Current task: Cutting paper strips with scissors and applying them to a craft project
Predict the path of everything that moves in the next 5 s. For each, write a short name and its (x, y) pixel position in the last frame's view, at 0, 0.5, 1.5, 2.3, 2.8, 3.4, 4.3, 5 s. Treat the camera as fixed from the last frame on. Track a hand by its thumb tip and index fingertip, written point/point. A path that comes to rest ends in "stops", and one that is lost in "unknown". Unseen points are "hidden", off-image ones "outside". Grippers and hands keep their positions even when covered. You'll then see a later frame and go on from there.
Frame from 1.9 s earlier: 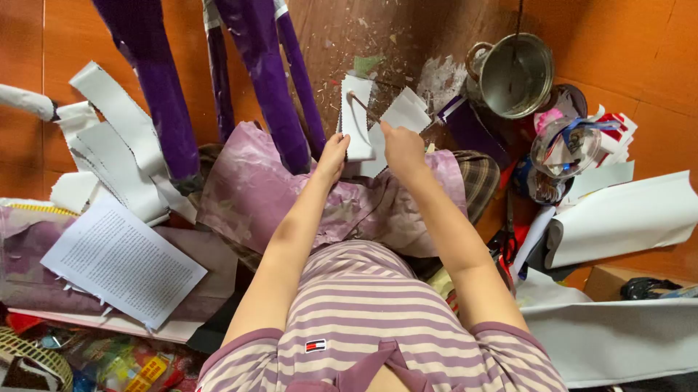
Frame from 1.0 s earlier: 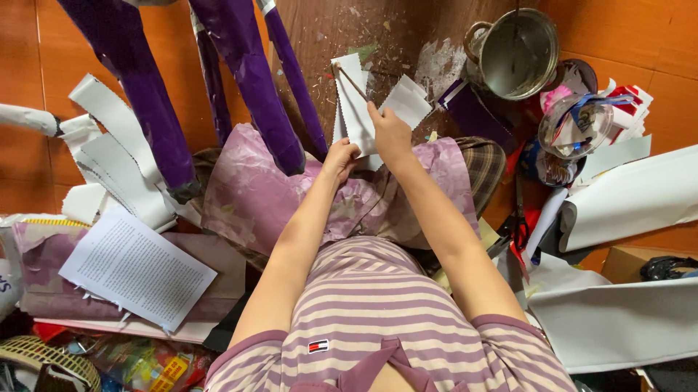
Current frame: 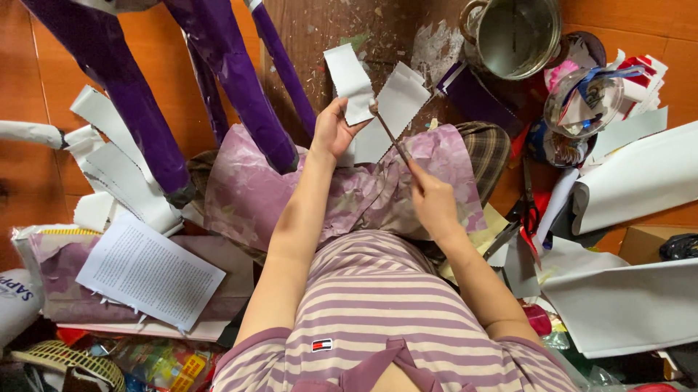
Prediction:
wooden glue brush: (394, 142) (516, 85) (486, 106) (486, 106) (486, 106) (486, 106) (486, 106) (497, 58)
bamboo and paper horse with purple legs: (169, 49) (169, 49) (169, 49) (169, 49) (169, 49) (169, 49) outside outside
purple paper strip with white back: (350, 83) (363, 96) (216, 93) outside (113, 3) (124, 2) outside outside
purple paper strip with white back: (346, 152) (346, 152) (346, 152) (346, 152) (346, 152) (346, 152) (346, 152) (339, 86)
left hand: (348, 98)/(351, 95) (348, 99)/(355, 88) (135, 129)/(110, 116) (20, 19)/(28, 26) outside/(31, 24) outside (150, 137)/(149, 115) (350, 134)/(338, 111)
right hand: (415, 185)/(408, 164) (521, 132)/(521, 112) (315, 91)/(298, 69) outside outside outside (321, 55)/(317, 33) (498, 95)/(497, 85)

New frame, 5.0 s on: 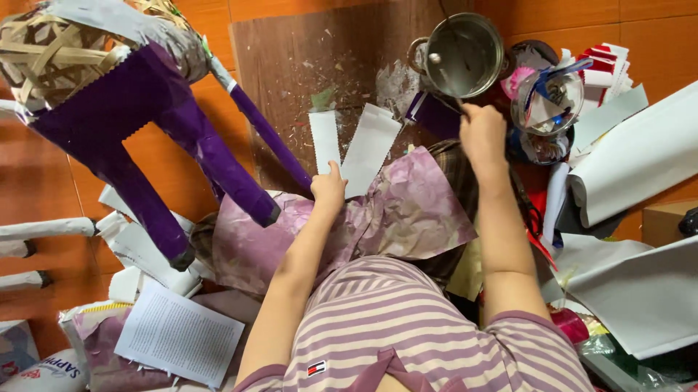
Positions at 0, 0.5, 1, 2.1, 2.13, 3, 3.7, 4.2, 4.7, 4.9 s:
wooden glue brush: (449, 89) (419, 90) (339, 128) (359, 161) (359, 160) (461, 84) (453, 106) stops
purple paper strip with white back: (325, 142) (332, 143) (335, 143) (325, 138) (323, 140) (321, 145) (250, 201) (37, 96) (76, 86) (80, 87)
left hand: (347, 180)/(331, 162) (347, 178)/(323, 160) (351, 177)/(329, 165) (334, 148)/(335, 147) (332, 145)/(333, 147) (316, 139)/(321, 131) (233, 185)/(229, 186) outside (21, 118)/outside (25, 118)/(15, 96)
right hand: (466, 118)/(463, 109) (431, 120)/(424, 115) (369, 147)/(361, 142) (393, 189)/(383, 178) (393, 192)/(383, 180) (464, 119)/(461, 100) (297, 181)/(279, 158) (152, 19)/(159, 41) (160, 33)/(143, 8) (159, 41)/(134, 25)

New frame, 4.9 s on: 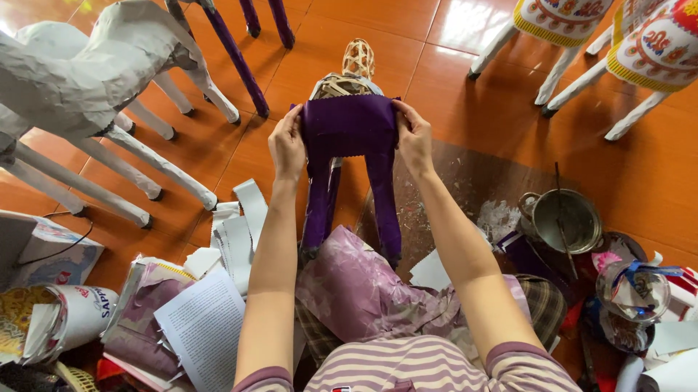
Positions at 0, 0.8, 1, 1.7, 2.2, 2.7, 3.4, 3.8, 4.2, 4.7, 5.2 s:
wooden glue brush: (568, 252) (568, 252) (568, 252) (568, 252) (568, 252) (568, 252) (568, 252) (568, 252) (568, 252) (568, 252) (590, 240)
bamboo and paper horse with purple legs: (349, 122) (348, 125) (346, 125) (343, 123) (331, 112) (314, 89) (305, 142) (311, 159) (307, 165) (288, 150) (288, 150)
purple paper strip with white back: (349, 146) (349, 148) (348, 148) (349, 144) (340, 129) (323, 131) hidden hidden hidden hidden hidden
purple paper strip with white back: (349, 114) (348, 117) (346, 117) (345, 114) (334, 100) (318, 110) hidden hidden hidden hidden hidden
purple paper strip with white back: (432, 270) (432, 270) (432, 270) (432, 270) (432, 270) (432, 270) (432, 270) (432, 270) (432, 270) (432, 270) (465, 251)
left hand: (298, 116)/(304, 103) (299, 126)/(305, 110) (302, 131)/(303, 115) (305, 122)/(309, 114) (312, 174)/(306, 160) (301, 181)/(282, 152) (318, 174)/(307, 169) (310, 205)/(300, 207) (305, 222)/(297, 229) (401, 245)/(404, 233) (438, 278)/(429, 259)
right hand: (398, 112)/(392, 99) (394, 121)/(385, 106) (395, 127)/(390, 108) (374, 137)/(365, 120) (385, 183)/(371, 167) (344, 195)/(348, 160) (343, 222)/(337, 206) (343, 209)/(346, 181) (356, 219)/(361, 184) (417, 243)/(420, 225) (585, 266)/(586, 255)

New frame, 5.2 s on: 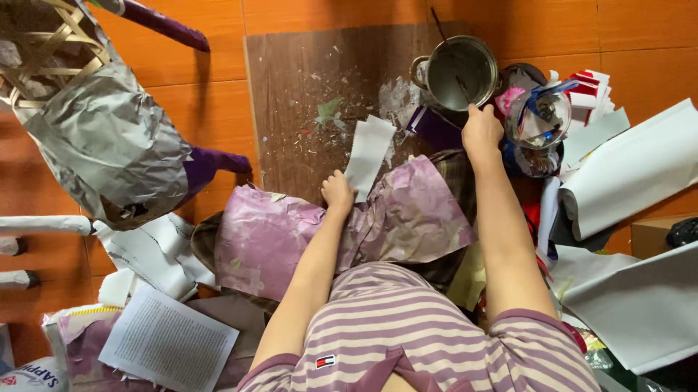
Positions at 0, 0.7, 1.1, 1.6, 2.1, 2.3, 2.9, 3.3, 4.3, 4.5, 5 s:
wooden glue brush: (466, 96) (344, 153) (307, 136) (327, 196) (312, 141) (301, 135) (436, 100) (376, 159) stops
purple paper strip with white back: (368, 156) (312, 150) (309, 152) (301, 147) (303, 153) (305, 154) (288, 150) (238, 210) (2, 283) outside outside
left hand: (355, 192)/(339, 179) (323, 182)/(306, 172) (321, 181)/(314, 182) (301, 172)/(306, 172) (302, 177)/(306, 178) (301, 183)/(298, 181) (299, 178)/(301, 175) (214, 239)/(209, 234) outside outside outside
right hand: (471, 121)/(470, 110) (366, 164)/(356, 156) (338, 164)/(323, 147) (358, 222)/(348, 210) (335, 173)/(325, 157) (328, 163)/(318, 148) (427, 133)/(429, 114) (277, 194)/(267, 184) (35, 231)/(20, 230) outside (24, 230)/(30, 225)

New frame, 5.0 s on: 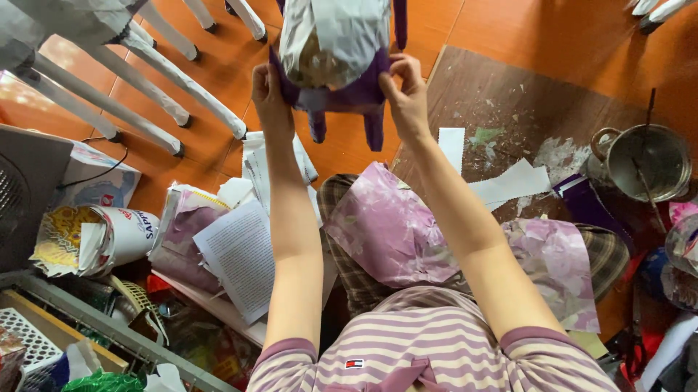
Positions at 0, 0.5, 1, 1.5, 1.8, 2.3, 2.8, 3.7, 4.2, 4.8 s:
wooden glue brush: (649, 196) (649, 196) (649, 196) (649, 196) (649, 196) (655, 179) (610, 165) (467, 197) (482, 179) (493, 145)
bamboo and paper horse with purple legs: (334, 44) (329, 68) (325, 70) (322, 64) stops
purple paper strip with white back: (333, 98) (344, 135) (346, 127) (353, 130) (353, 130) hidden hidden hidden hidden hidden
purple paper strip with white back: (450, 150) (450, 150) (450, 150) (447, 157) (457, 158) (449, 167) (452, 159) (447, 145) stops
left hand: (271, 69)/(279, 72) (304, 123)/(284, 101) (299, 117)/(291, 105) (323, 155)/(330, 163) (445, 179)/(433, 182) (447, 194)/(438, 182) (450, 182)/(444, 175) (440, 171)/(441, 172) (442, 167)/(437, 170) (434, 184)/(445, 175)
right hand: (377, 76)/(384, 74) (362, 128)/(371, 90) (364, 104)/(365, 80) (435, 191)/(440, 173) (443, 196)/(447, 191) (622, 190)/(626, 193) (607, 191)/(604, 180) (492, 225)/(483, 211) (504, 214)/(498, 197) (504, 169)/(501, 149)

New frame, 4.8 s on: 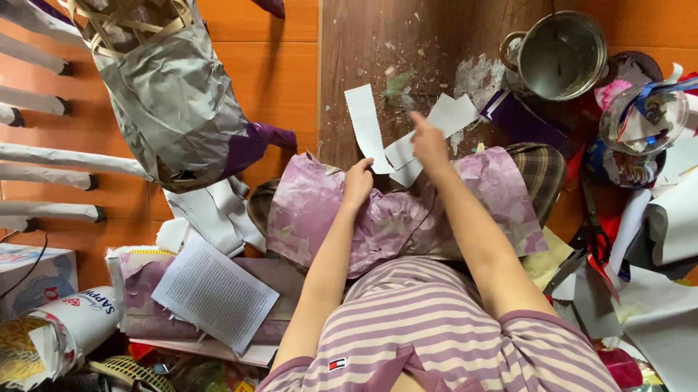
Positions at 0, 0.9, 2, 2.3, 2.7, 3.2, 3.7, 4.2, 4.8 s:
wooden glue brush: (410, 106) (561, 96) (561, 96) (561, 96) (561, 96) (561, 96) (561, 96) (563, 82) (483, 98)
bamboo and paper horse with purple legs: (169, 93) (169, 93) (169, 93) (176, 103) (182, 109) (175, 83) stops
purple paper strip with white back: (366, 128) (287, 188) (168, 194) (200, 182) (206, 175) (241, 145) stops
purple paper strip with white back: (442, 122) (442, 122) (442, 122) (442, 122) (442, 122) (421, 130) (416, 130) (383, 127) (382, 127)
purple paper strip with white back: (409, 171) (409, 171) (409, 171) (409, 171) (409, 171) (409, 171) (445, 125) (437, 136) (437, 136)
left hand: (365, 172)/(372, 158) (271, 199)/(268, 194) (105, 167)/(115, 161) (126, 163)/(162, 150) (160, 166)/(146, 147) (283, 175)/(284, 169) (402, 159)/(387, 149) (392, 155)/(377, 144) (389, 151)/(381, 142)
right hand: (423, 131)/(414, 112) (332, 165)/(328, 161) (207, 160)/(203, 123) (222, 145)/(218, 110) (213, 138)/(208, 101) (391, 157)/(401, 142) (414, 162)/(408, 152) (585, 102)/(581, 100) (498, 132)/(490, 129)

